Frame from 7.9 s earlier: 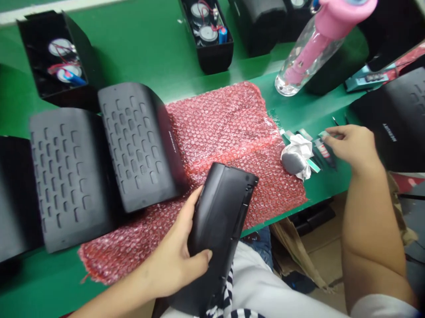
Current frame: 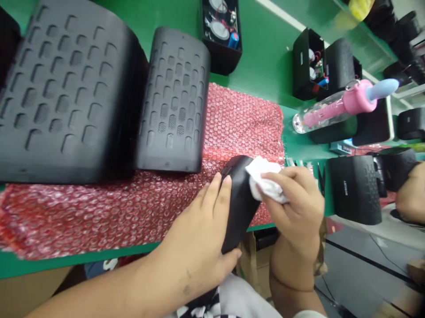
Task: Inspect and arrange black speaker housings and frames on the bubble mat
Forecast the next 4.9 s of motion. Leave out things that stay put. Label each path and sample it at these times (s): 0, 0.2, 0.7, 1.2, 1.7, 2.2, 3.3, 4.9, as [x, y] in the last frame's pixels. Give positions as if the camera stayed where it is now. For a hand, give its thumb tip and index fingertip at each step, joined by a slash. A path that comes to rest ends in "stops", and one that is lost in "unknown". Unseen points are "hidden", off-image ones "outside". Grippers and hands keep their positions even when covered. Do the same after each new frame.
black speaker housing: [236, 208] [237, 208] [237, 207] [239, 201] [240, 204] [240, 209] hidden outside
white wiping cloth: [266, 179] [252, 189] [253, 176] [273, 170] [276, 169] [269, 164] [271, 170] [271, 170]
left hand: [230, 238]/[233, 178] [231, 237]/[231, 180] [230, 237]/[229, 183] [232, 240]/[231, 177] [233, 240]/[230, 181] [234, 242]/[222, 178] [177, 265]/[218, 164] unknown
right hand: [263, 185]/[259, 178] [256, 185]/[251, 179] [252, 176]/[246, 172] [261, 186]/[253, 181] [262, 192]/[252, 186] [271, 180]/[270, 165] [266, 263]/[224, 239] outside

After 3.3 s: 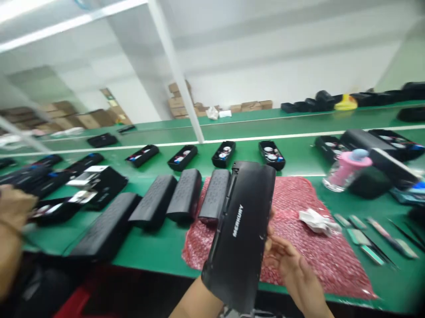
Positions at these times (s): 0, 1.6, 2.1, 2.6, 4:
black speaker housing: [240, 231] [240, 140] [237, 140] [253, 153] [253, 153]
open black speaker frame with drivers: [272, 155] [272, 155] [272, 155] [278, 152] [292, 193]
black speaker housing: [215, 196] [215, 196] [215, 196] [215, 196] [246, 197]
black speaker housing: [185, 195] [185, 195] [185, 195] [185, 195] [215, 195]
right hand: [300, 254]/[273, 240] [248, 148]/[254, 144] [239, 154]/[242, 150] [282, 167]/[285, 164] [251, 195]/[253, 197]

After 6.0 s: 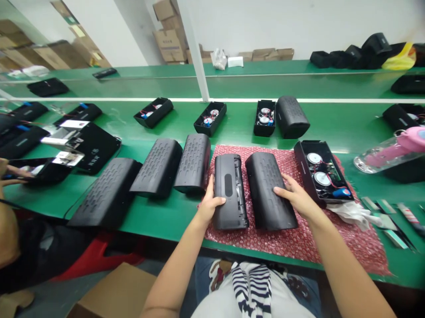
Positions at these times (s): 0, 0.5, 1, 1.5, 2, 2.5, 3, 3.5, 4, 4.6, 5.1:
black speaker housing: [270, 191] [286, 189] [263, 193] [265, 193] [263, 194] [263, 192] stops
left hand: [225, 199]/[213, 176] [235, 189]/[216, 169] [229, 191]/[216, 170] [230, 191]/[216, 170] [230, 191]/[217, 170] [231, 190]/[216, 170] stops
right hand: [273, 187]/[277, 172] [282, 191]/[288, 182] [261, 194]/[270, 178] [263, 177]/[265, 162] [261, 177]/[268, 165] [262, 176]/[268, 165] [260, 177]/[268, 165] stops

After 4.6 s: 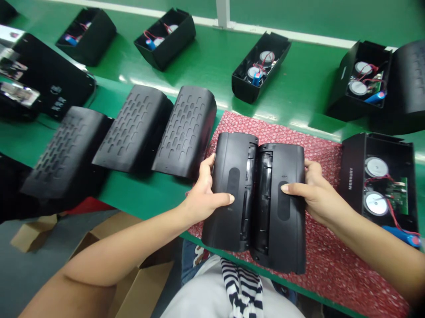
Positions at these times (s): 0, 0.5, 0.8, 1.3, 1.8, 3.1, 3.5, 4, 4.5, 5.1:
black speaker housing: [279, 208] [279, 208] [279, 207] [279, 206] [279, 207] hidden [291, 208] [317, 174] [303, 172] [303, 172]
black speaker housing: [230, 192] [231, 191] [231, 191] [231, 191] [231, 191] [231, 191] [231, 191] [230, 189] [231, 191] [220, 198]
left hand: [236, 195]/[217, 155] [236, 195]/[218, 155] [236, 195]/[218, 154] [237, 195]/[218, 154] [236, 195]/[217, 154] [236, 196]/[218, 154] [236, 197]/[218, 154] [237, 195]/[217, 151] [240, 205]/[222, 148] [225, 222]/[229, 154]

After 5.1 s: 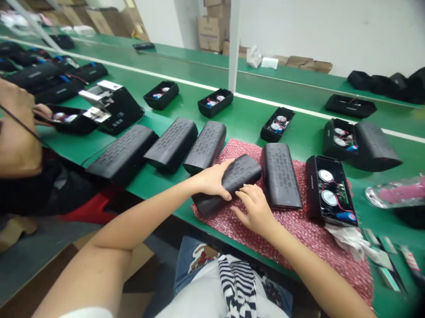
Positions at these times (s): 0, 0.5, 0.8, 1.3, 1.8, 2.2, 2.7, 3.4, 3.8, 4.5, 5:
black speaker housing: [228, 185] [229, 184] [230, 185] [231, 185] [231, 184] [232, 184] [233, 185] [239, 182] stops
left hand: [230, 199]/[234, 158] [231, 194]/[234, 160] [232, 195]/[235, 161] [231, 196]/[236, 161] [231, 197]/[235, 162] [233, 200]/[236, 163] [233, 202]/[236, 164] [232, 204]/[237, 168] stops
right hand: [234, 205]/[235, 195] [222, 211]/[228, 197] [220, 211]/[227, 202] [217, 217]/[222, 197] [215, 215]/[224, 201] [218, 212]/[224, 201] [250, 236]/[253, 240] [249, 235]/[252, 238] stops

